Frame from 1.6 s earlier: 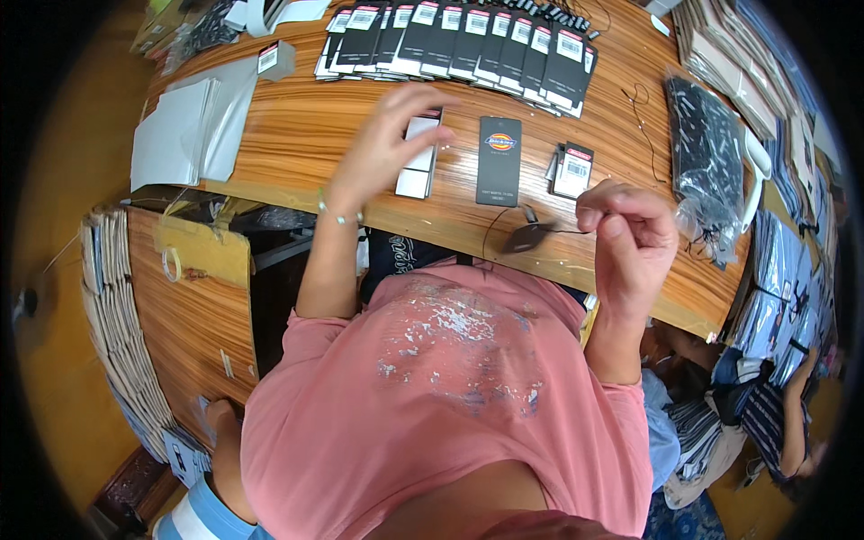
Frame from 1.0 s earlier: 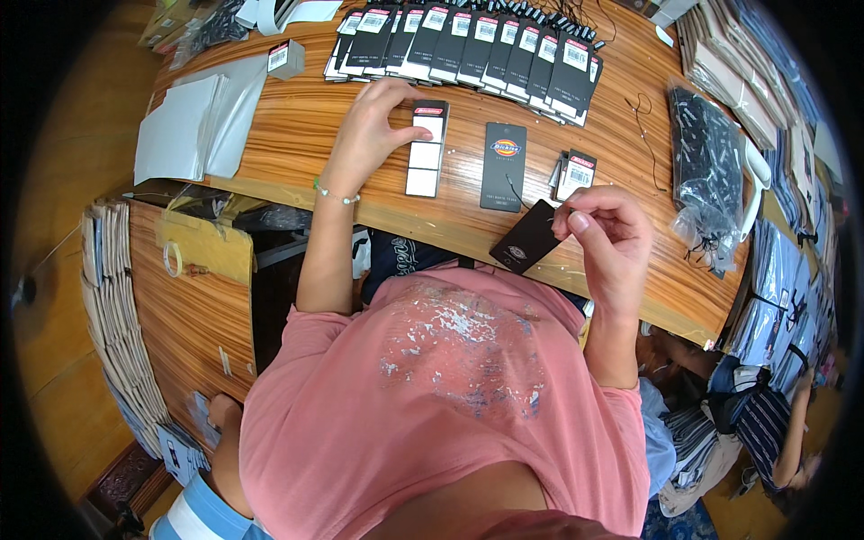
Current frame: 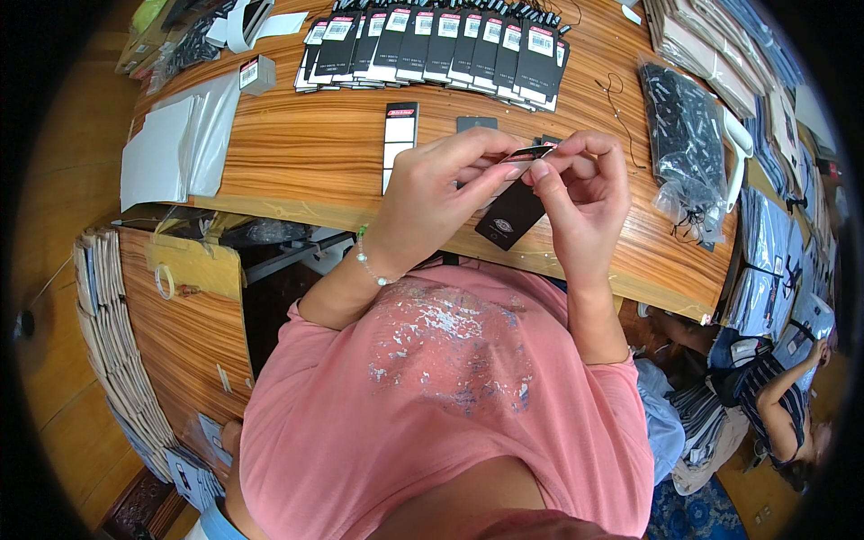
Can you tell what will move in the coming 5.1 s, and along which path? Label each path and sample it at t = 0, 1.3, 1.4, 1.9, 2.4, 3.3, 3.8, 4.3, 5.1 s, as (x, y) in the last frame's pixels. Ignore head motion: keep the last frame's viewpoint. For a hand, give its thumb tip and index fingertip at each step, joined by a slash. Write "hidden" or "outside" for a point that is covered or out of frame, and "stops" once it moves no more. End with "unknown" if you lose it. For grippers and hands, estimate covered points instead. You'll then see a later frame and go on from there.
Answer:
black hang tag with barcode label and cord: (512, 216) (496, 226) (495, 227) (515, 192) (507, 196) (520, 197) (519, 177) (520, 161) (477, 173)
narrow white tag with black lines: (497, 166) (460, 130) (464, 137) (466, 130) (525, 221) hidden hidden hidden hidden
left hand: (505, 174)/(511, 147) (498, 188)/(524, 173) (498, 187)/(522, 175) (480, 179)/(497, 171) (488, 190)/(522, 161) (519, 175)/(526, 153) (522, 185)/(519, 162) (501, 158)/(501, 137) (489, 174)/(496, 156)
right hand: (537, 165)/(558, 146) (541, 157)/(535, 154) (542, 151)/(539, 149) (636, 142)/(625, 125) (638, 136)/(625, 113) (649, 135)/(639, 115) (675, 141)/(666, 121) (642, 155)/(650, 125) (535, 179)/(538, 146)

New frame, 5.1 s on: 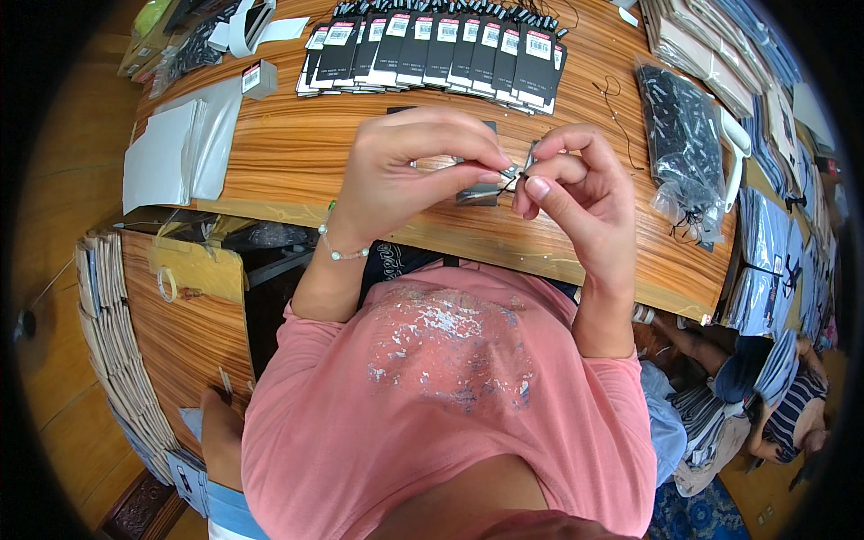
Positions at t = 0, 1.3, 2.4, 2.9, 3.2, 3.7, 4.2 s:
black hang tag with barcode label and cord: (475, 175) (513, 226) (495, 130) (411, 54) (379, 67) (354, 61) (375, 53)
left hand: (487, 177)/(494, 159) (501, 210)/(515, 196) (523, 170)/(491, 105) (417, 65)/(410, 37) (365, 39)/(367, 10) (356, 46)/(355, 19) (365, 37)/(360, 14)
right hand: (532, 181)/(534, 148) (524, 219)/(539, 198) (539, 52)/(500, 62) outside/(391, 4) outside outside outside

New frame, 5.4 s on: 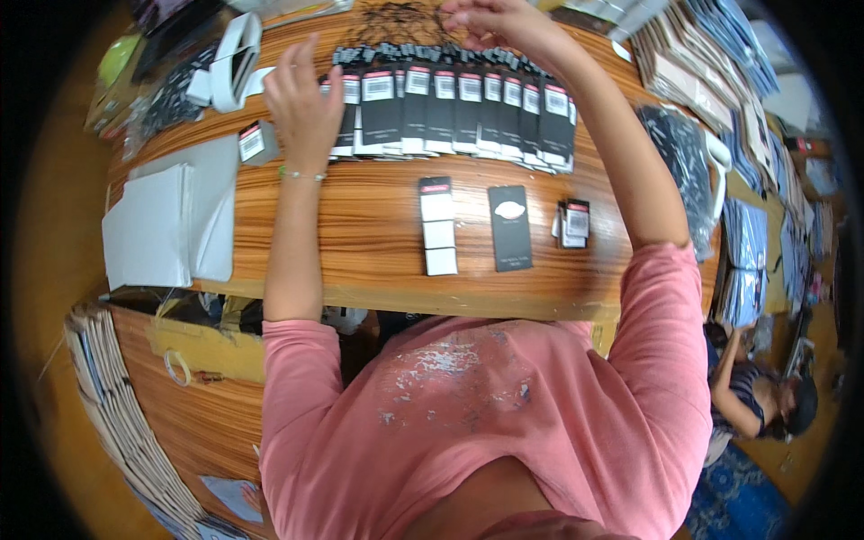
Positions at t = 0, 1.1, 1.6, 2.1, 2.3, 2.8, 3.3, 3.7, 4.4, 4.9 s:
tangled bunch of black cords: (694, 256) (694, 256) (708, 247) (716, 247) (716, 254) (697, 258) (697, 256) (711, 245) (718, 259) (717, 259)
left hand: (336, 67)/(316, 35) (590, 274)/(599, 253) (625, 281)/(631, 269) (608, 273)/(613, 261) (613, 275)/(617, 263) (667, 268)/(661, 257) (678, 236)/(687, 223) (678, 205)/(673, 197) (689, 251)/(704, 237) (716, 241)/(718, 233)
right hand: (460, 16)/(451, 11) (695, 261)/(699, 256) (703, 244)/(701, 239) (726, 236)/(722, 248) (720, 263)/(716, 272) (682, 270)/(681, 267) (689, 250)/(690, 247) (716, 252)/(718, 245) (723, 269)/(725, 259) (719, 261)/(722, 249)

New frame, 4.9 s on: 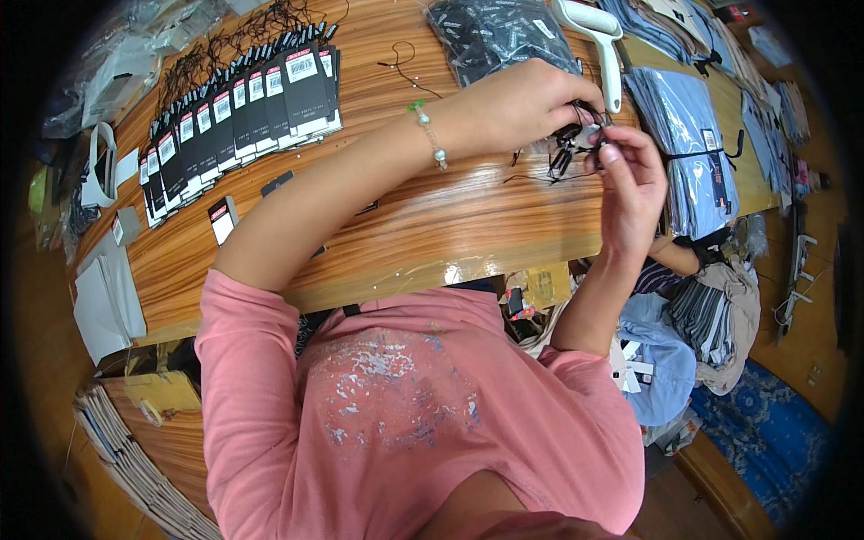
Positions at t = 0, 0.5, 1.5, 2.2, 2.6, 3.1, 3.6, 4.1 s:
clear plastic bag of black cords: (502, 49) (512, 78) stops
tangled bunch of black cords: (570, 140) (532, 157) (513, 155) (504, 153) (509, 146) (506, 155) (514, 152) (520, 150)
left hand: (585, 119)/(593, 109) (513, 152)/(535, 146) (514, 162)/(510, 133) (468, 171)/(469, 156) (473, 159)/(478, 141) (451, 192)/(470, 181) (499, 165)/(479, 151) (462, 186)/(461, 174)
right hand: (605, 148)/(607, 129) (541, 169)/(559, 159) (471, 220)/(483, 208) (524, 160)/(527, 144) (531, 153)/(529, 136) (532, 160)/(527, 136) (529, 145)/(531, 137) (573, 132)/(571, 124)

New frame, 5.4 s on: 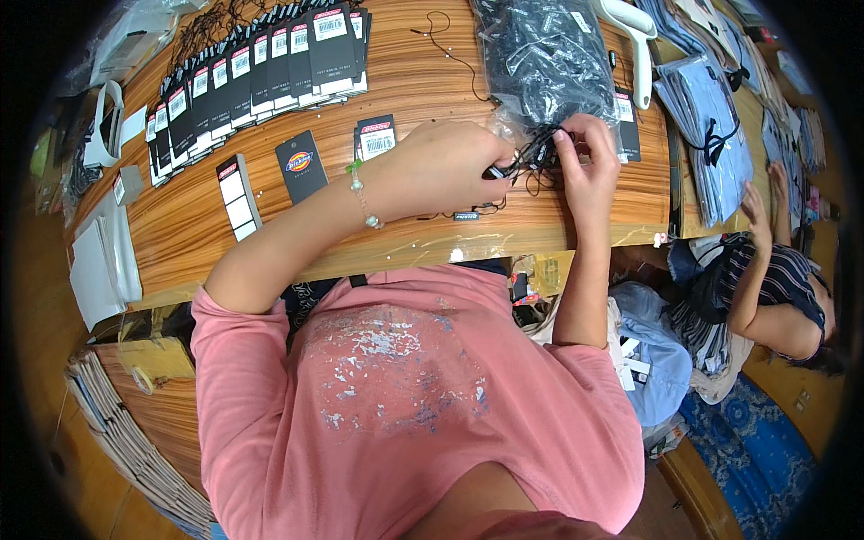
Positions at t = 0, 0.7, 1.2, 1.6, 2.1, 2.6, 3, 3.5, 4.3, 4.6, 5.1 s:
clear plastic bag of black cords: (545, 62) (545, 62) (545, 62) (545, 62) (545, 62) (545, 62) (546, 56) (548, 47) (545, 35) stops
tangled bunch of black cords: (539, 151) (546, 150) (557, 140) (560, 136) (560, 135) (566, 137) (553, 141) (569, 133) (565, 122) (570, 101) (562, 119)
small bunch of black cords with silver seals: (467, 212) (492, 191) (466, 219) (460, 230) (462, 219) (453, 202) stops
left hand: (503, 185)/(482, 170) (480, 193)/(469, 181) (480, 209)/(466, 187) (489, 188)/(507, 180) (452, 209)/(457, 208) (550, 132)/(561, 110) (552, 109)/(556, 93) (582, 100)/(580, 91) (558, 90)/(579, 93) (557, 81)/(569, 69) (581, 88)/(587, 78)
right hand: (559, 135)/(565, 127) (540, 151)/(541, 126) (574, 125)/(571, 115) (576, 117)/(573, 110) (576, 116)/(573, 109) (587, 113)/(584, 105) (577, 142)/(576, 129) (568, 138)/(586, 109) (604, 133)/(614, 110) (552, 145)/(549, 127) (515, 184)/(513, 173)

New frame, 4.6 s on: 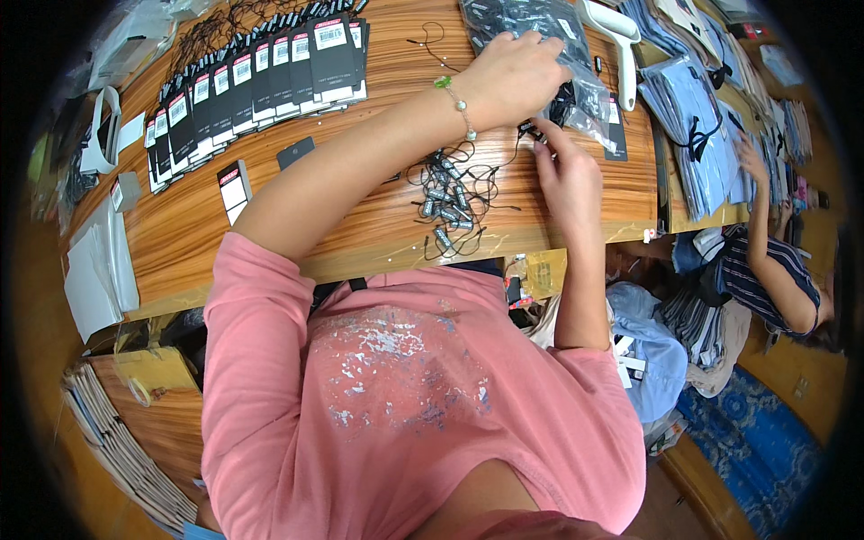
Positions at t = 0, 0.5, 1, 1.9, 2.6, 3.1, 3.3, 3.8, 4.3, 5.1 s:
clear plastic bag of black cords: (532, 43) (533, 48) (535, 50) (535, 49) (535, 25) (537, 23) (539, 23) (532, 28) (533, 32) (529, 35)
tangled bunch of black cords: (559, 105) (551, 123) (547, 119) (556, 111) (582, 78) (590, 62) (586, 58) (580, 72) (572, 74) (572, 99)
left hand: (546, 87)/(557, 75) (569, 92)/(575, 83) (566, 91)/(573, 85) (557, 84)/(560, 79) (581, 62)/(607, 61) (586, 45)/(609, 43) (584, 55)/(597, 32) (591, 58)/(595, 48) (578, 81)/(581, 50) (551, 87)/(571, 90)
right hand: (542, 147)/(540, 131) (509, 185)/(507, 175) (525, 236)/(536, 216) (535, 128)/(558, 130) (582, 90)/(575, 69) (561, 86)/(569, 86) (564, 107)/(569, 110) (549, 171)/(562, 175) (514, 175)/(526, 177) (658, 135)/(632, 134)

